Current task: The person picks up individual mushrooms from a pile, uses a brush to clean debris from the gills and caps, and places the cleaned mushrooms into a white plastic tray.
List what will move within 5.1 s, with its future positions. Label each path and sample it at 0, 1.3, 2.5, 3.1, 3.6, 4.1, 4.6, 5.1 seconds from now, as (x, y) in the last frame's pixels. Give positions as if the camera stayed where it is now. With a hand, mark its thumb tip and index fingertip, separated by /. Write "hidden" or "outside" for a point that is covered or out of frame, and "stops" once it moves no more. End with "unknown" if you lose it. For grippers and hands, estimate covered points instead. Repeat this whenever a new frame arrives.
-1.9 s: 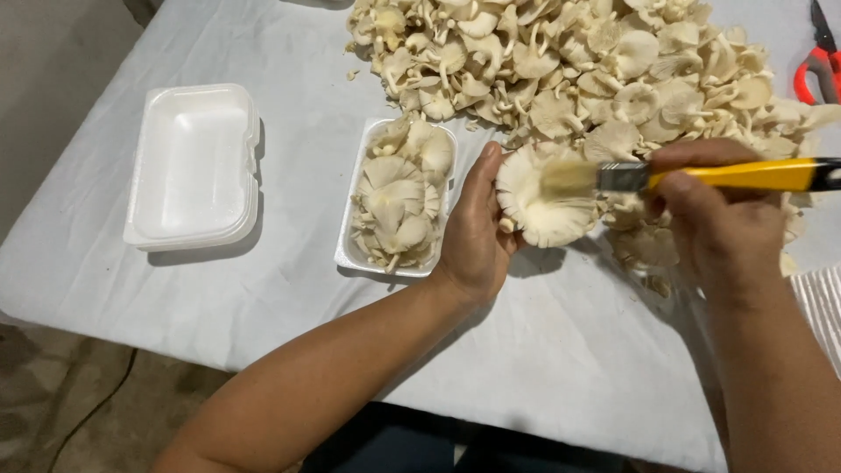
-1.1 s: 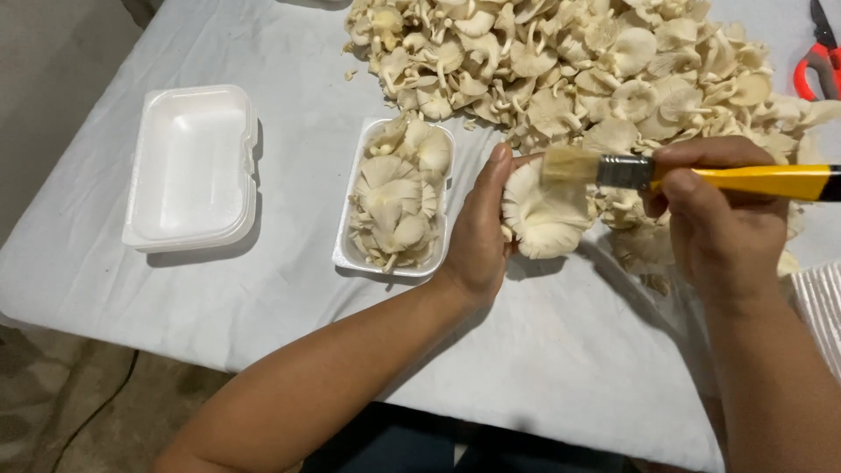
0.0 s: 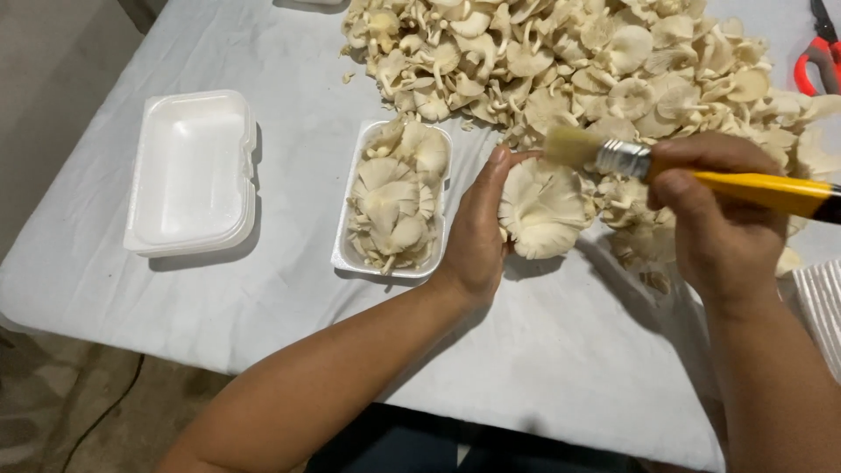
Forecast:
yellow-handled paintbrush: (690, 173) (706, 147) (675, 197) (662, 190) (667, 195) (665, 204) (669, 180) (680, 185)
large oyster mushroom: (543, 208) (545, 209) (553, 232) (548, 229) (540, 214) (538, 206) stops
left hand: (493, 150)/(548, 147) (495, 151)/(544, 156) (490, 150)/(572, 183) (488, 146)/(569, 185) (489, 146)/(541, 164) (487, 151)/(498, 139) (486, 153)/(493, 137) (512, 155)/(522, 138)
right hand: (663, 176)/(663, 160) (716, 145)/(714, 128) (681, 196)/(663, 179) (624, 201)/(616, 185) (652, 193)/(643, 191) (630, 208)/(626, 191) (660, 177)/(652, 162) (683, 181)/(674, 168)

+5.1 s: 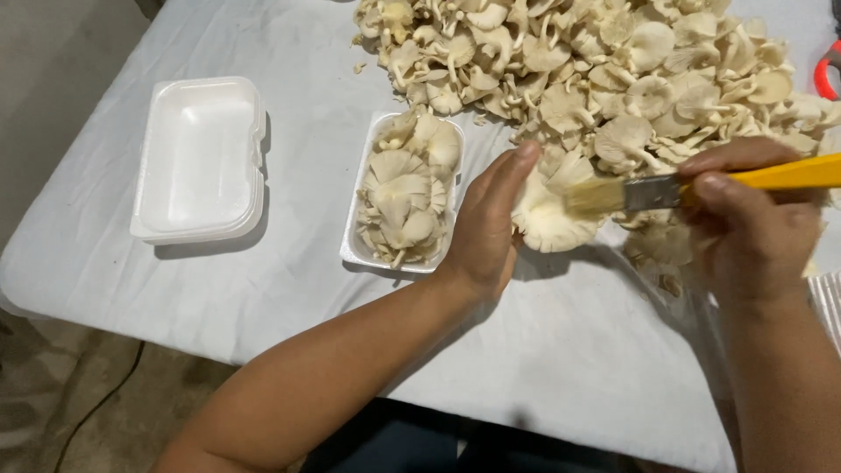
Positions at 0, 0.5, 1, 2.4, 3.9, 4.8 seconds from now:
yellow-handled paintbrush: (700, 187) (697, 200) (706, 211) (725, 170) (720, 171) (718, 171)
large oyster mushroom: (557, 201) (555, 198) (553, 194) (400, 109) (415, 144) (418, 158)
left hand: (533, 151)/(539, 134) (529, 152)/(535, 159) (530, 151)/(533, 156) (394, 101)/(372, 66) (407, 135)/(392, 86) (452, 202)/(450, 141)
right hand: (704, 182)/(694, 169) (684, 192)/(679, 191) (697, 208)/(689, 196) (747, 155)/(738, 156) (737, 154)/(736, 157) (739, 158)/(729, 157)

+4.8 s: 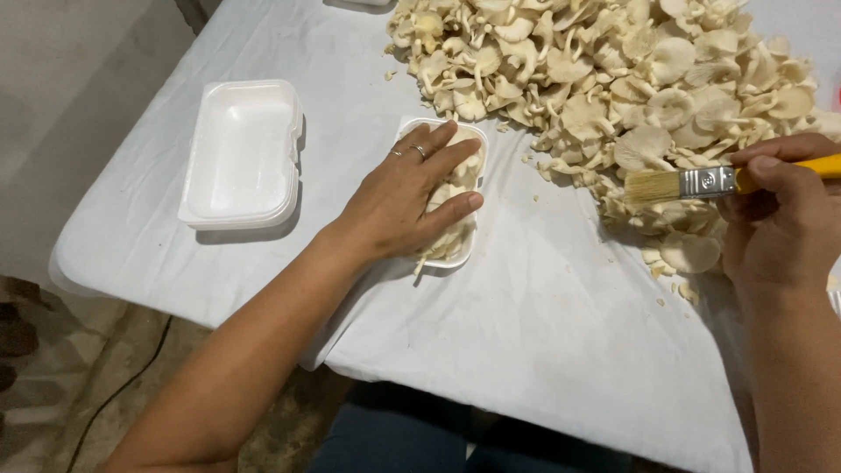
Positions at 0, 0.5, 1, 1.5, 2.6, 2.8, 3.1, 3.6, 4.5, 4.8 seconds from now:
yellow-handled paintbrush: (736, 179) (730, 181) (733, 180) (743, 177) (764, 162) (764, 162) (763, 162) (760, 162) (758, 163) (771, 162)
long-stemmed oyster mushroom: (440, 242) (440, 242) (440, 242) (440, 242) (437, 235) (444, 239) (448, 244) (450, 230) (430, 203) (427, 201)
left hand: (476, 198)/(475, 142) (463, 167)/(476, 119) (415, 134)/(433, 115) (414, 135)/(404, 93) (400, 256)/(402, 254) (413, 261)/(413, 258) (424, 261)/(415, 253) (435, 257)/(441, 248) (423, 213)/(398, 210) (411, 211)/(400, 201)
right hand: (756, 166)/(747, 165) (752, 168)/(742, 167) (759, 168)/(752, 164) (770, 163)/(764, 167) (795, 153)/(791, 155) (800, 151)/(793, 155) (796, 151)/(792, 157) (791, 157)/(789, 158) (792, 155)/(781, 158) (804, 154)/(794, 157)

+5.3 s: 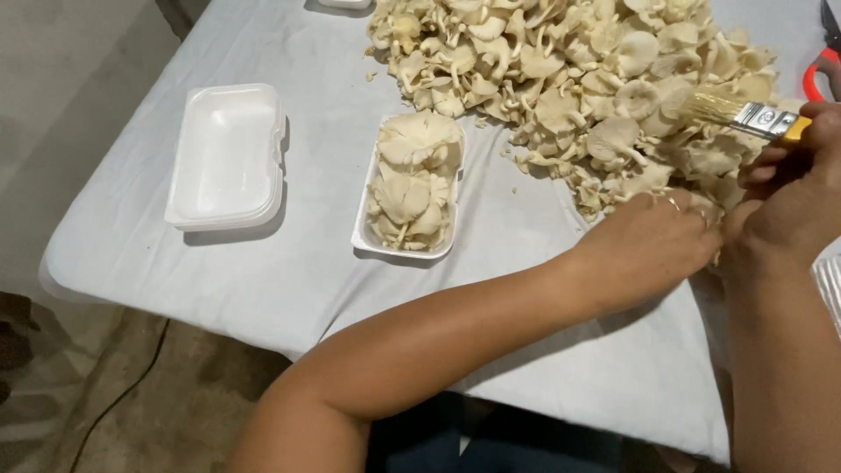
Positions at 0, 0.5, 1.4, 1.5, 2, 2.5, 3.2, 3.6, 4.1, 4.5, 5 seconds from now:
yellow-handled paintbrush: (778, 124) (743, 131) (675, 174) (686, 169) (692, 164) (682, 162) (702, 148) (695, 148) (701, 152) (692, 137) (690, 142)
small oyster mushroom: (630, 213) (597, 186) (568, 153) (569, 154) (571, 147) (572, 148) (572, 159) (574, 159) (568, 151) (563, 149) (551, 156)
left hand: (688, 239)/(702, 238) (589, 180)/(599, 178) (555, 145)/(553, 155) (554, 143)/(554, 154) (556, 154)/(562, 140) (572, 170)/(570, 147) (554, 160)/(564, 136) (564, 167)/(581, 132) (551, 159)/(568, 128) (555, 157)/(570, 131) (557, 160)/(562, 129)
right hand: (817, 119)/(809, 124) (783, 121)/(770, 126) (685, 161)/(678, 161) (705, 155)/(693, 153) (721, 144)/(708, 149) (689, 150)/(682, 148) (735, 136)/(724, 134) (718, 134)/(708, 132) (736, 146)/(728, 144) (718, 138)/(718, 124) (719, 137)/(713, 128)

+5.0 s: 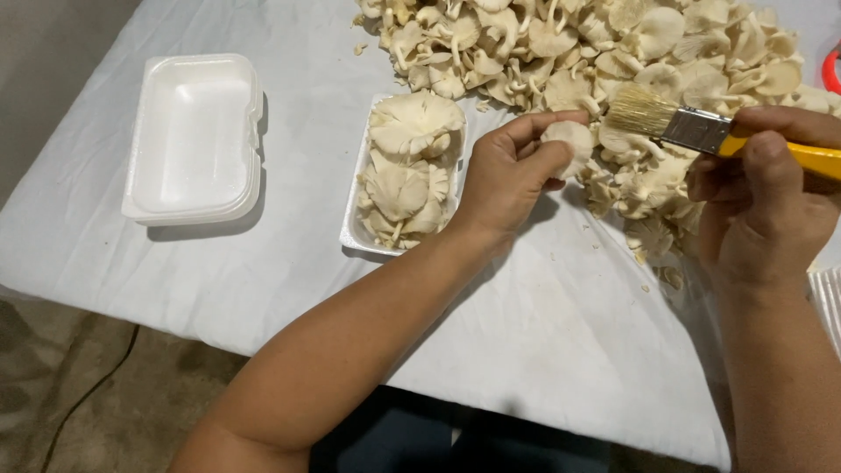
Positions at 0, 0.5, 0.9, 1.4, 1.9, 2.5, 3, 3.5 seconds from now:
yellow-handled paintbrush: (727, 137) (694, 167) (721, 140) (711, 160) (696, 153) (691, 156) (697, 155) (748, 133)
small oyster mushroom: (568, 147) (578, 156) (576, 157) (581, 161) (437, 161) (367, 229) (374, 226) (359, 218)
left hand: (576, 153)/(582, 117) (555, 112)/(593, 133) (568, 123)/(588, 124) (585, 172)/(604, 153) (428, 167)/(441, 120) (347, 223)/(373, 212) (355, 236)/(368, 217) (561, 169)/(565, 154)
right hand: (764, 132)/(753, 120) (673, 163)/(665, 153) (738, 133)/(740, 126) (730, 141)/(721, 141) (726, 145)/(713, 139) (717, 143)/(707, 139) (730, 142)/(717, 141) (788, 127)/(777, 122)

